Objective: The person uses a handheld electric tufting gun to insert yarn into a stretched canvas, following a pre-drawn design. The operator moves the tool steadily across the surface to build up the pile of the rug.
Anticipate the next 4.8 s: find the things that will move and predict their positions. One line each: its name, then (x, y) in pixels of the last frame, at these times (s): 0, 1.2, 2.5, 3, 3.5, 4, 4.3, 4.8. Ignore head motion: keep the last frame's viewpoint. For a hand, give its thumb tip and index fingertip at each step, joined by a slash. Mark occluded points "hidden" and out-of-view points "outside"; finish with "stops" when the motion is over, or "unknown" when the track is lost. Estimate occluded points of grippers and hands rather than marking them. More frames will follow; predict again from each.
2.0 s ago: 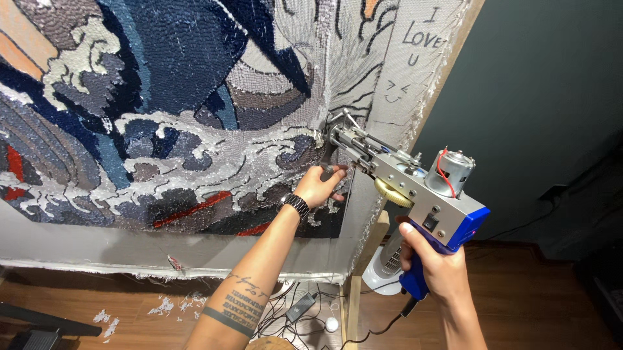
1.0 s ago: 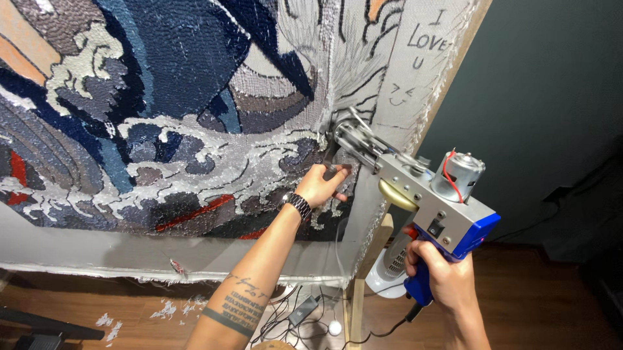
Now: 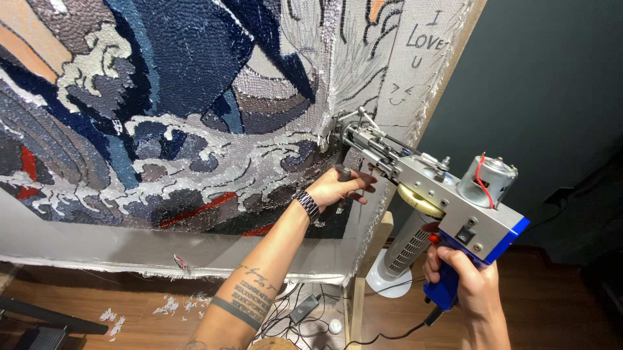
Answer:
blue and silver electric tufting gun: (454, 205) (453, 207) (425, 191) (426, 190) (433, 185) (441, 187) (445, 194) (475, 206)
left hand: (368, 181)/(375, 182) (374, 189)/(376, 189) (355, 169)/(361, 168) (357, 166)/(361, 167) (359, 160)/(361, 158) (366, 161)/(358, 165) (368, 164)/(376, 169) (384, 172)/(386, 178)
right hand: (441, 247)/(425, 231) (443, 250)/(427, 236) (412, 231)/(404, 221) (414, 230)/(406, 225) (417, 227)/(409, 223) (427, 231)/(415, 220) (433, 237)/(422, 227) (462, 251)/(447, 233)

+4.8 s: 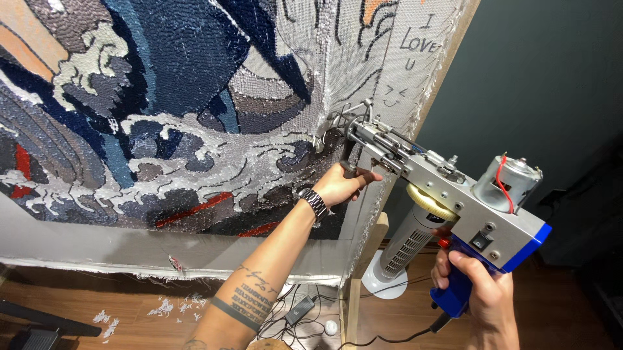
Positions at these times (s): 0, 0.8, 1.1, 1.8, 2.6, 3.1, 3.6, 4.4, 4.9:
blue and silver electric tufting gun: (466, 208) (462, 208) (454, 202) (436, 196) (426, 197) (428, 193) (434, 189) (473, 210) (457, 206)
left hand: (378, 174)/(380, 180) (377, 190)/(366, 202) (375, 190)/(370, 197) (373, 182)/(366, 191) (359, 172)/(358, 179) (354, 172)/(354, 162) (356, 163)/(356, 154) (373, 178)/(380, 184) (366, 191)/(374, 198)
right hand: (453, 252)/(439, 235) (452, 252)/(437, 239) (445, 247)/(440, 243) (428, 238)/(426, 240) (413, 235)/(402, 225) (416, 236)/(404, 226) (420, 231)/(407, 222) (462, 255)/(446, 241) (447, 249)/(449, 243)

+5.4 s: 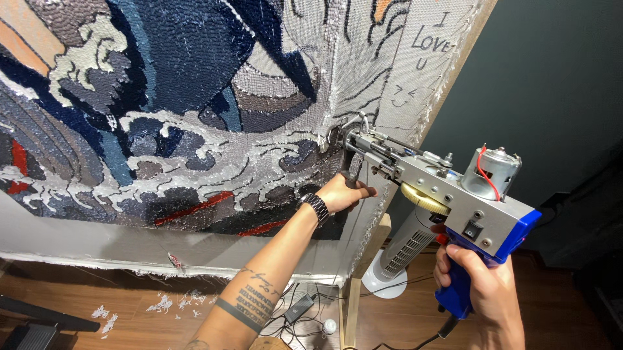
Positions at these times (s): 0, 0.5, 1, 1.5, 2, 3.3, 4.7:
blue and silver electric tufting gun: (458, 200) (436, 194) (437, 196) (436, 192) (444, 184) (514, 213) (458, 188)
left hand: (376, 190)/(373, 199) (372, 176)/(358, 183) (354, 168)/(357, 171) (352, 168)/(351, 170) (353, 162)/(353, 171) (396, 184)/(403, 187) (373, 173)/(368, 185)
right hand: (449, 246)/(439, 239) (434, 239)/(436, 249) (425, 228)/(415, 221) (423, 228)/(414, 228) (428, 220)/(418, 221) (499, 249)/(481, 241) (441, 226)/(438, 222)

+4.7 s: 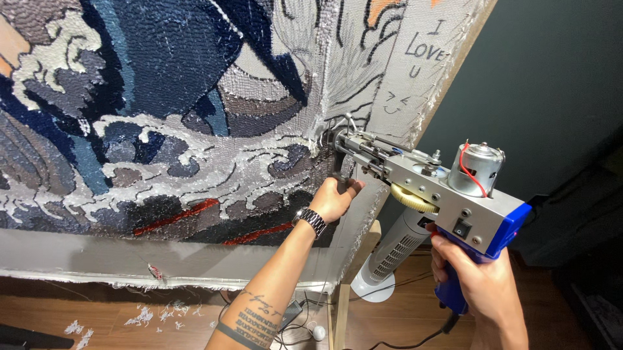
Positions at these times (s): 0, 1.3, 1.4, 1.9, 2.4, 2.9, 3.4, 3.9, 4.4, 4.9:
blue and silver electric tufting gun: (450, 198) (432, 199) (433, 199) (440, 197) (445, 196) (449, 202) (493, 219) (496, 221) (515, 231) (504, 233)
left hand: (363, 182)/(358, 193) (340, 180)/(338, 190) (340, 180)/(338, 190) (342, 176)/(337, 194) (345, 171)/(339, 185) (363, 171)/(362, 170) (385, 188)/(376, 200) (382, 194)/(381, 200) (381, 190)/(379, 204) (371, 198)/(382, 203)
right hand: (435, 238)/(432, 234) (416, 241)/(408, 239) (416, 240)/(408, 237) (423, 235)/(415, 235) (427, 235)/(419, 235) (436, 242)/(424, 230) (477, 262)/(463, 248) (481, 264)/(477, 248) (499, 277)/(481, 258) (492, 278)/(476, 261)

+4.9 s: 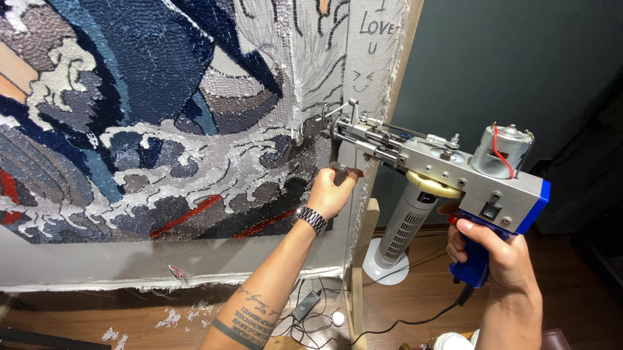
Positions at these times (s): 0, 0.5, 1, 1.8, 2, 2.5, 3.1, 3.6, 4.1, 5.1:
blue and silver electric tufting gun: (473, 184) (461, 175) (441, 165) (423, 159) (416, 161) (401, 168) (413, 161) (414, 152) (430, 160) (443, 167)
left hand: (355, 171)/(366, 175) (350, 173)/(360, 179) (347, 164)/(349, 173) (340, 161)/(341, 168) (339, 161)/(339, 165) (330, 160)/(329, 163) (324, 162)/(322, 172) (325, 153)/(322, 167) (350, 152)/(347, 152) (357, 171)/(354, 168)
right hand: (460, 223)/(449, 212) (450, 214)/(449, 213) (430, 202)/(432, 200) (412, 192)/(413, 200) (402, 192)/(405, 208) (394, 201)/(402, 224) (398, 199)/(395, 200) (399, 191)/(397, 192) (416, 197)/(417, 205) (434, 206)/(422, 204)

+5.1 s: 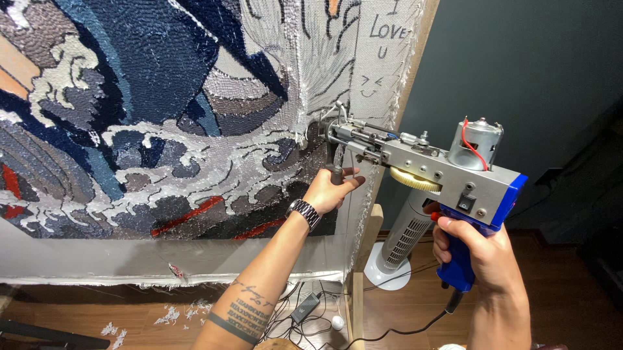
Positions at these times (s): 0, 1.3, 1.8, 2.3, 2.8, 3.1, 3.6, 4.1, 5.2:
blue and silver electric tufting gun: (453, 178) (429, 174) (455, 187) (445, 180) (443, 176) (432, 171) (424, 175) (423, 172) (475, 184)
left hand: (362, 178)/(359, 174) (347, 161)/(352, 158) (359, 172)/(364, 173) (354, 168)/(359, 168) (352, 167)/(358, 166) (346, 163)/(353, 161) (344, 158)/(349, 159) (342, 153)/(332, 174) (361, 171)/(367, 179)
right hand: (442, 220)/(430, 216) (420, 210)/(409, 203) (446, 227)/(435, 217) (436, 219)/(425, 212) (433, 217)/(423, 209) (422, 211)/(411, 203) (415, 213)/(409, 213) (416, 215)/(416, 211) (465, 229)/(450, 213)

